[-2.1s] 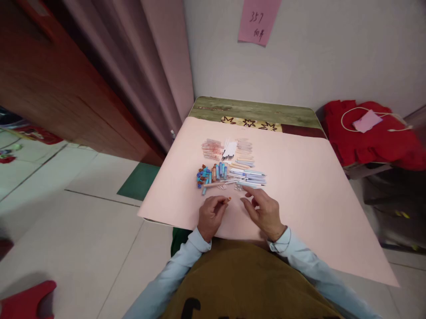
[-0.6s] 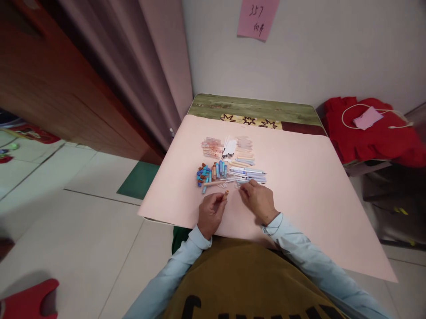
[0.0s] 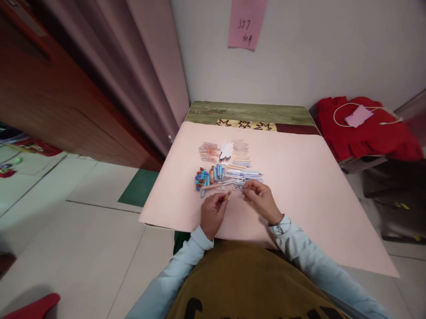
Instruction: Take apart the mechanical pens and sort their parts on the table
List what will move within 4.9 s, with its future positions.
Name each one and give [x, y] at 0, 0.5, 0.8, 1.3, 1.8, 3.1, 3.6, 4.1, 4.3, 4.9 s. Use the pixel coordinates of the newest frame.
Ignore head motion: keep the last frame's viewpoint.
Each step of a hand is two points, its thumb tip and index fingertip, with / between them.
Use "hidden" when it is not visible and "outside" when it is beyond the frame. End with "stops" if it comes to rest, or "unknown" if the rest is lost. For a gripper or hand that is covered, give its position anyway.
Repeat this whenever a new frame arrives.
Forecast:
peach pen with brown end: [228, 194] [234, 185] [237, 174] [237, 175] [238, 177] [224, 177] [226, 175] [229, 177] stops
left hand: [228, 200]/[228, 197] [234, 189]/[235, 186] [237, 178]/[238, 175] [237, 179]/[238, 175] [238, 181]/[240, 177] [225, 180]/[223, 176] [228, 180]/[228, 177] [231, 182]/[231, 180] stops
right hand: [245, 190]/[244, 189] [250, 177]/[248, 178] [251, 168]/[250, 167] [245, 170]/[243, 170] [245, 175]/[243, 173] [265, 184]/[262, 184] [259, 182]/[260, 185] stops

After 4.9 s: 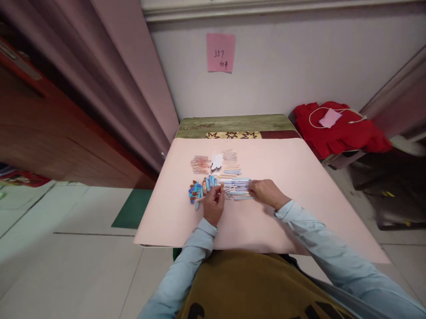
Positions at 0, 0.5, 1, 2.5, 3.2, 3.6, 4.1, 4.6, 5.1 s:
peach pen with brown end: [221, 187] [220, 187] [218, 192] [198, 190] [218, 186] [223, 183] [232, 187] [243, 188] [239, 190]
thin white pen refill: [240, 183] [244, 184] [230, 190] [218, 186] [231, 186] [243, 182] [248, 185] hidden hidden
left hand: [224, 192]/[224, 189] [223, 191]/[223, 189] [220, 197]/[222, 194] [201, 192]/[203, 193] [220, 188]/[221, 190] [228, 189]/[224, 182] [230, 190]/[230, 192] [234, 192]/[233, 191] [228, 188]/[227, 188]
right hand: [251, 191]/[253, 193] [254, 192]/[254, 194] [243, 199]/[242, 201] [237, 184]/[235, 183] [243, 185]/[238, 183] [251, 188]/[250, 186] [256, 186]/[253, 182] [252, 188]/[249, 185] [241, 192]/[243, 192]

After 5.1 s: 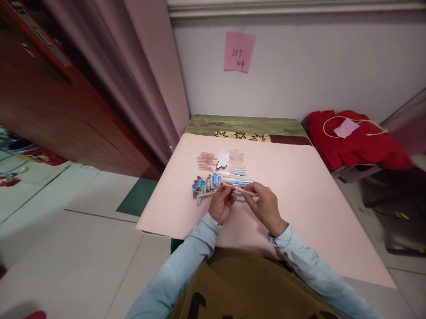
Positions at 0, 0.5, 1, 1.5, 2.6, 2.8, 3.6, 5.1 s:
peach pen with brown end: [242, 191] [236, 191] [236, 192] [237, 194] [236, 196] [235, 196] [237, 202] [250, 191]
left hand: [232, 187]/[230, 187] [230, 189]/[228, 189] [230, 190]/[228, 189] [230, 190]/[228, 189] [232, 192]/[232, 192] [232, 193]/[233, 192] [234, 196]/[238, 197] [231, 189]/[234, 186]
right hand: [244, 193]/[246, 193] [241, 192]/[242, 193] [241, 195]/[244, 199] [244, 199]/[246, 200] [239, 200]/[243, 202] [240, 200]/[242, 207] [239, 201]/[237, 211] [253, 193]/[254, 193]

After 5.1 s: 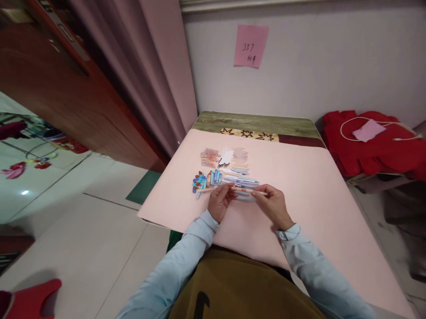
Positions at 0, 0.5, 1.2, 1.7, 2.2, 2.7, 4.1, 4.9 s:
peach pen with brown end: [250, 191] [246, 195] [251, 193] [254, 190] [252, 191] [248, 192] [249, 194] [304, 172]
small brown pen topper: hidden hidden hidden [205, 166] [231, 188] [233, 188] [235, 189] [302, 158]
left hand: [229, 186]/[233, 184] [230, 188]/[235, 187] [200, 172]/[199, 171] [206, 166]/[203, 166] [233, 189]/[233, 186] [232, 188]/[233, 185] [236, 192]/[231, 182] [233, 203]/[235, 201]
right hand: [252, 193]/[254, 193] [250, 200]/[249, 196] [254, 195]/[254, 194] [256, 193]/[255, 192] [260, 193]/[257, 188] [257, 194]/[254, 190] [256, 196]/[254, 192] [304, 182]/[305, 183]

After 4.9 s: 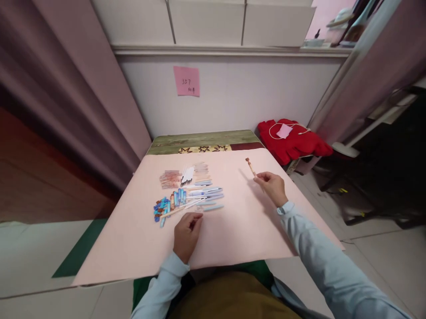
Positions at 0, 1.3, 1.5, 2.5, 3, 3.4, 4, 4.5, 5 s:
peach pen barrel: [174, 211] [174, 211] [174, 211] [174, 211] [174, 211] [176, 213] [188, 213] [185, 212] [184, 214]
left hand: [201, 218]/[203, 215] [202, 218]/[206, 218] [203, 218]/[206, 219] [158, 224]/[157, 223] [168, 220]/[167, 214] [165, 220]/[167, 217] [182, 220]/[183, 216] [180, 219]/[180, 216] [178, 220]/[179, 216]
right hand: [255, 178]/[257, 178] [248, 168]/[251, 169] [240, 167]/[241, 167] [224, 181]/[224, 181] [223, 181]/[222, 182] [221, 184]/[221, 185] [219, 190]/[219, 188] stops

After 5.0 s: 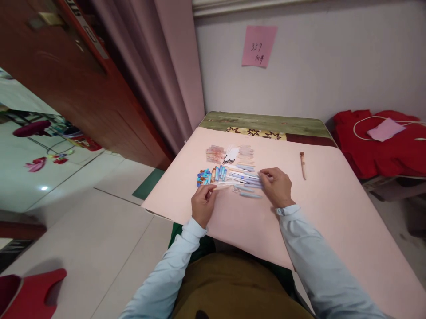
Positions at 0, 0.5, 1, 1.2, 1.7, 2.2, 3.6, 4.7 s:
peach pen barrel: [222, 187] [226, 189] [238, 180] [251, 175] [248, 175] [236, 185] hidden hidden
left hand: [216, 190]/[217, 187] [221, 193]/[221, 190] [219, 183]/[212, 169] [216, 182]/[216, 164] [217, 180]/[220, 163] [221, 184]/[222, 184] [207, 190]/[208, 187] [217, 193]/[220, 190]
right hand: [262, 174]/[261, 173] [233, 198]/[231, 189] [242, 185]/[242, 182] [253, 177]/[253, 174] [253, 177]/[255, 175] [244, 185]/[243, 187] [216, 187]/[218, 189] [226, 181]/[226, 179]

